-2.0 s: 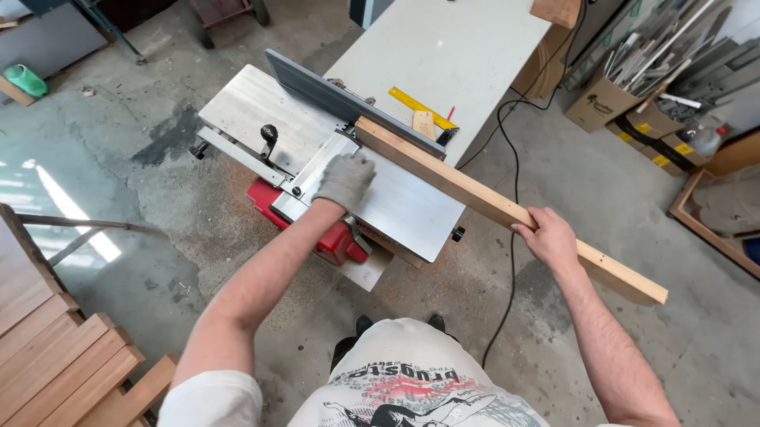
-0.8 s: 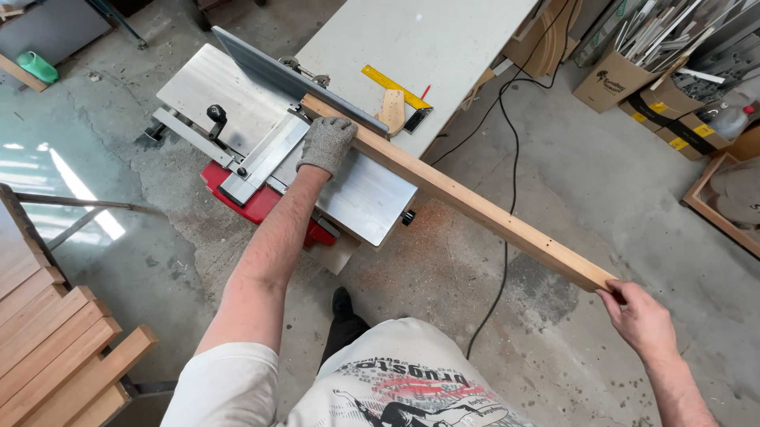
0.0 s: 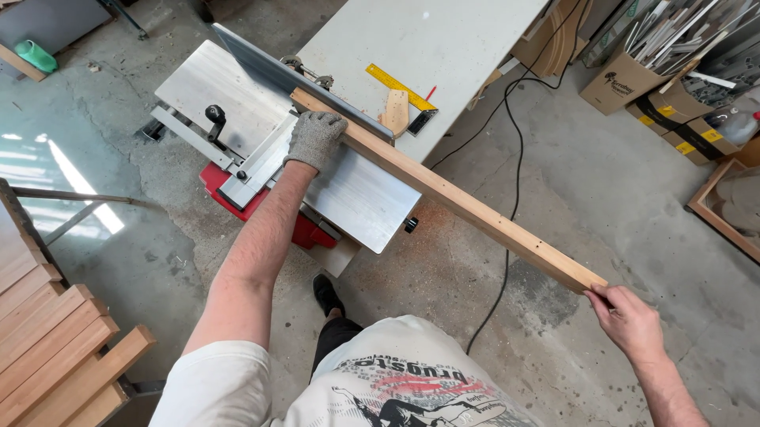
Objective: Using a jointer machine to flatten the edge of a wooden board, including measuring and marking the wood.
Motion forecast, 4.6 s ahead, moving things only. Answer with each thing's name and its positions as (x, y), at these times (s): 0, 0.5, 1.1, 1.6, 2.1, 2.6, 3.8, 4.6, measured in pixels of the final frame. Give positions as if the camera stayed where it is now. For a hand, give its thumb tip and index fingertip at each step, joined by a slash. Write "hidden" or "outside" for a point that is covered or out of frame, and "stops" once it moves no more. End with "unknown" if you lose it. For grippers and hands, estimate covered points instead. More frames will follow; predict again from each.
long wooden board: (437, 190) (425, 182) (404, 167) (383, 153) (362, 140) (337, 125) (285, 93) (253, 72)
left hand: (341, 133)/(341, 129) (331, 126)/(332, 122) (315, 117)/(309, 115) (299, 106)/(300, 95) (279, 95)/(281, 85) (259, 82)/(260, 75) (211, 58)/(215, 42) (183, 36)/(187, 23)
right hand: (588, 295)/(594, 289) (573, 286)/(579, 280) (551, 270)/(557, 266) (527, 251)/(529, 250) (505, 237)/(508, 236) (481, 223)/(484, 222) (417, 182)/(419, 179) (380, 160)/(384, 159)

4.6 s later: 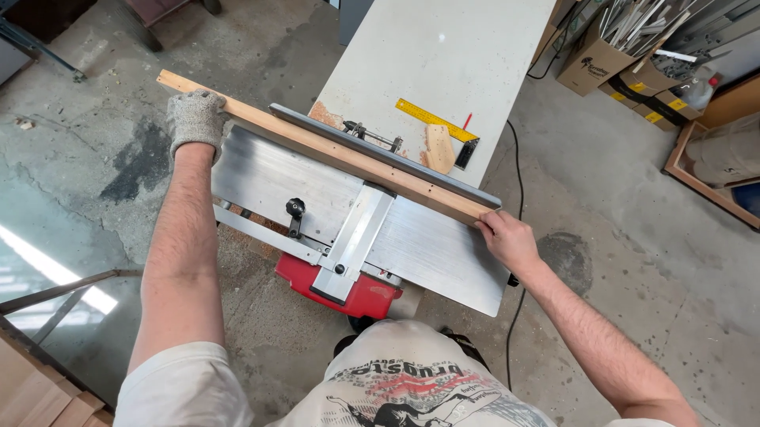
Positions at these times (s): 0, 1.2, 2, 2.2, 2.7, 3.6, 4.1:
long wooden board: (323, 149) (272, 127) (237, 113) (230, 110) (220, 103) (176, 97) (384, 173)
left hand: (223, 117)/(223, 100) (183, 97)/(180, 92) (160, 84)/(151, 82) (162, 86)/(156, 85) (163, 87)/(164, 86) (181, 111)/(178, 91) (431, 213)/(444, 201)
right hand: (480, 223)/(486, 222) (434, 202)/(440, 200) (400, 187)/(405, 184) (394, 185)/(398, 182) (382, 179)/(386, 175) (363, 176)/(371, 154) (530, 264)/(581, 227)

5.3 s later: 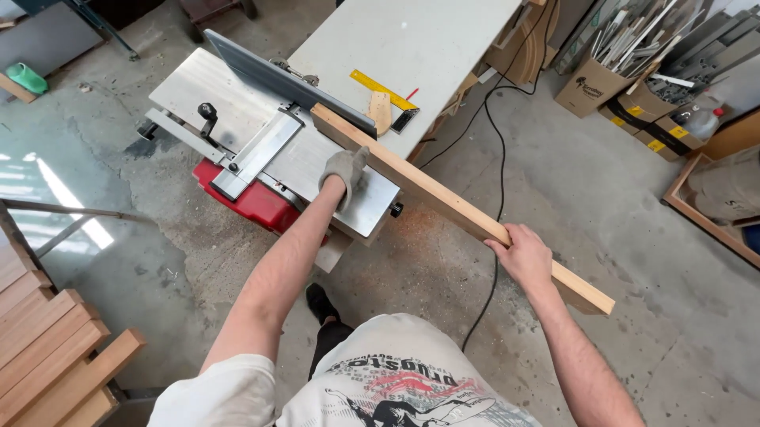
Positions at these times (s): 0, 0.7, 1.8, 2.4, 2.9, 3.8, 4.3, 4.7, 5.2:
long wooden board: (446, 203) (436, 184) (435, 184) (423, 176) (406, 168) (379, 153) (365, 142) (354, 135) (334, 123)
left hand: (371, 152)/(363, 167) (356, 126)/(362, 158) (350, 123)/(353, 151) (341, 116)/(344, 145) (329, 121)/(329, 137) (300, 104)/(298, 117) (296, 97)/(292, 113) (284, 88)/(278, 104) (266, 78)/(257, 93)
right hand: (488, 242)/(502, 228) (546, 268)/(575, 247) (589, 285)/(606, 288) (575, 274)/(589, 278) (555, 261)/(562, 262) (520, 241)/(530, 242) (505, 231)/(515, 233) (491, 223)/(501, 225) (470, 210)/(479, 211)

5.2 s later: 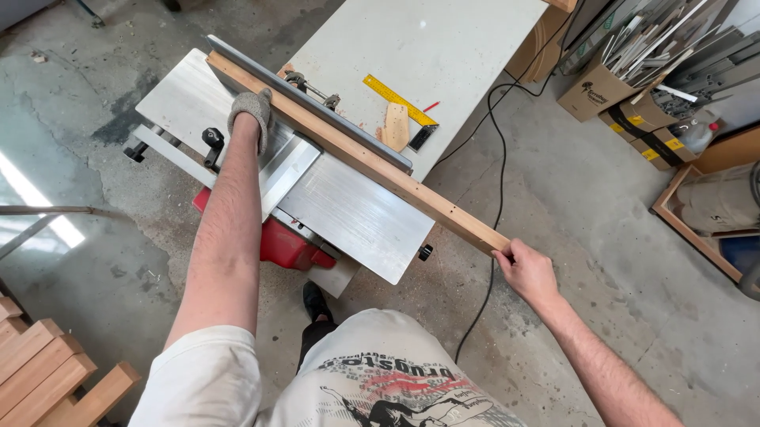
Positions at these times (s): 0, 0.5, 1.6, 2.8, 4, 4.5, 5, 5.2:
long wooden board: (351, 151) (330, 138) (287, 112) (229, 78) (189, 51) (169, 37) (159, 30) (150, 23)
left hand: (272, 92)/(259, 105) (248, 84)/(241, 99) (210, 60)/(209, 77) (161, 21)/(159, 43) outside/(115, 14) outside/(98, 2) outside outside
right hand: (497, 255)/(506, 257) (473, 241)/(482, 243) (424, 210)/(434, 213) (372, 177)/(380, 181) (335, 154)/(345, 152) (313, 139)/(322, 138) (301, 133)/(310, 129) (297, 130)/(305, 126)

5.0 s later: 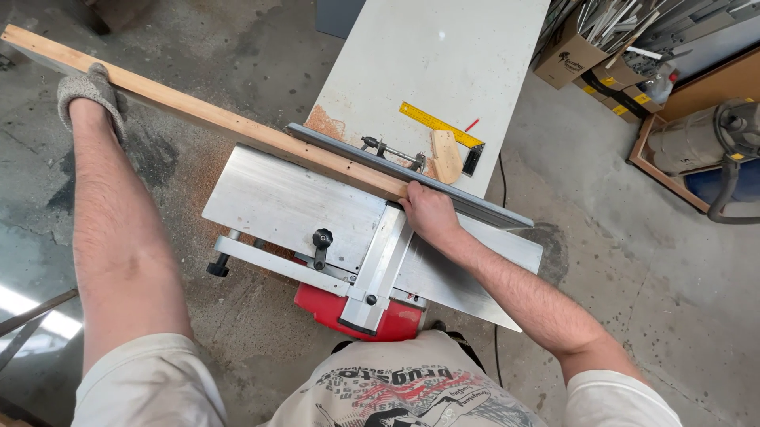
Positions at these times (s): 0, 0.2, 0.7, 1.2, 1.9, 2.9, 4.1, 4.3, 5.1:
long wooden board: (216, 119) (206, 113) (192, 113) (167, 126) (312, 218) (578, 269) (596, 271) (590, 267) (577, 263)
left hand: (92, 62)/(96, 81) (86, 62)/(98, 84) (103, 60)/(110, 82) (75, 95)/(120, 102) (273, 200)/(319, 147) (668, 322)/(585, 264) (514, 234)/(469, 230) (513, 234)/(469, 230) (474, 227)/(498, 229)
right hand: (403, 202)/(414, 198) (398, 200)/(410, 196) (383, 194)/(393, 189) (389, 221)/(409, 210) (537, 295)/(584, 281) (667, 346)/(657, 326) (727, 333)/(732, 314) (719, 331)/(726, 315) (702, 321)/(715, 323)

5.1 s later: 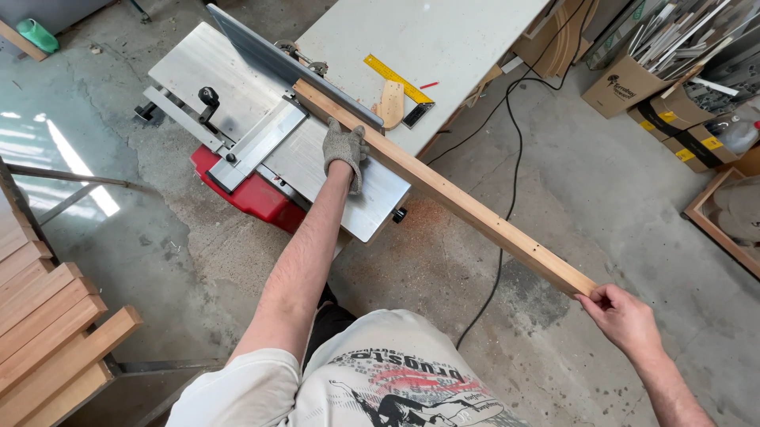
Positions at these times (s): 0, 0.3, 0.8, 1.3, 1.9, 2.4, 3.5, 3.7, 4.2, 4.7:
long wooden board: (433, 185) (429, 181) (416, 172) (404, 165) (392, 155) (383, 148) (359, 129) (354, 125) (341, 117) (323, 102)
left hand: (333, 117)/(362, 131) (354, 124)/(325, 116) (344, 116)/(314, 110) (335, 109)/(305, 103) (325, 102)/(299, 98) (316, 96)/(291, 91) (295, 79)/(270, 77) (292, 77)/(269, 75) (277, 67)/(259, 64) (268, 57)/(249, 51)
right hand: (581, 301)/(596, 307) (575, 295)/(590, 303) (560, 285)/(574, 290) (549, 277)/(563, 283) (533, 264)/(543, 266) (522, 256)/(532, 257) (494, 234)/(504, 235) (488, 231)/(499, 232) (474, 222)/(484, 223) (451, 204)/(461, 205)

